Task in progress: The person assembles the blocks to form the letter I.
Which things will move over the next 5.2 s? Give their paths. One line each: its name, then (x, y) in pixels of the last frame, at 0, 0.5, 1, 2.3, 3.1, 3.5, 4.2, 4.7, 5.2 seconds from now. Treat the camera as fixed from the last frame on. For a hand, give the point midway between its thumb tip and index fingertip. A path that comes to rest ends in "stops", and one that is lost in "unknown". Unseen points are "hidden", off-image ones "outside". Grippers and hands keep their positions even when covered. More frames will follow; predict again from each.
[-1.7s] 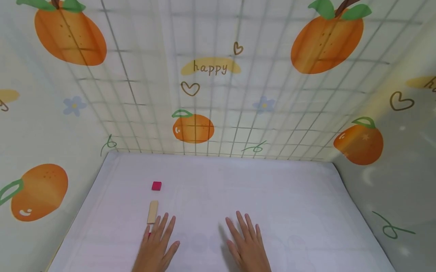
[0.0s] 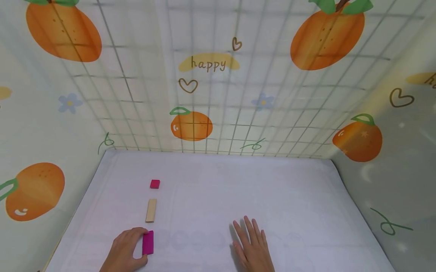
magenta rectangular block: (148, 243) (161, 241) (179, 242) (210, 248) (213, 249) stops
left hand: (166, 241) (179, 239) (195, 240) (225, 245) (228, 245) (228, 244) (229, 245) (229, 245) (206, 233)

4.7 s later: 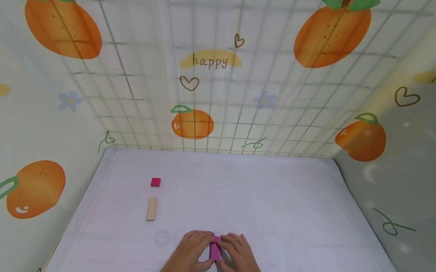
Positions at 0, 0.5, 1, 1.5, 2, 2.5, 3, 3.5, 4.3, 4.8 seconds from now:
left hand: (230, 244) (207, 231) (175, 217) (170, 215) (168, 210) (168, 213) stops

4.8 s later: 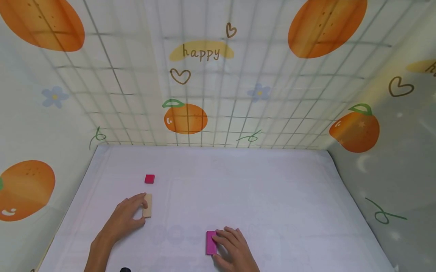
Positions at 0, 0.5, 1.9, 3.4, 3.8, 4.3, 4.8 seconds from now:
natural wood rectangular block: (147, 206) (153, 207) (188, 208) (210, 214) stops
left hand: (164, 210) (169, 211) (202, 213) (223, 217) stops

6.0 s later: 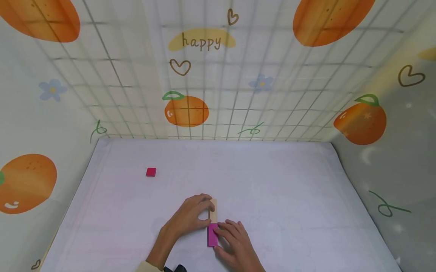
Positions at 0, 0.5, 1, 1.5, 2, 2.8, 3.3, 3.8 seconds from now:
small red square block: (151, 172) (151, 172) (151, 172) (151, 172) (151, 172) (153, 173) (153, 173) (165, 174)
left hand: (226, 212) (225, 209) (208, 192) (177, 174) (169, 172) (168, 173) (168, 173) (180, 175)

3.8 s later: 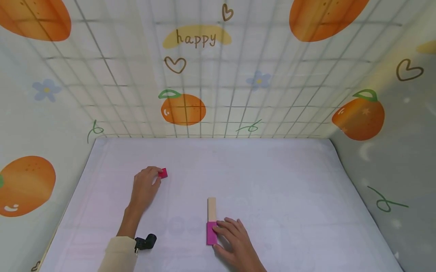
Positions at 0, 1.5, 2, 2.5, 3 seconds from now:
small red square block: (163, 173) (208, 184) (212, 188) stops
left hand: (178, 173) (220, 184) (224, 188) stops

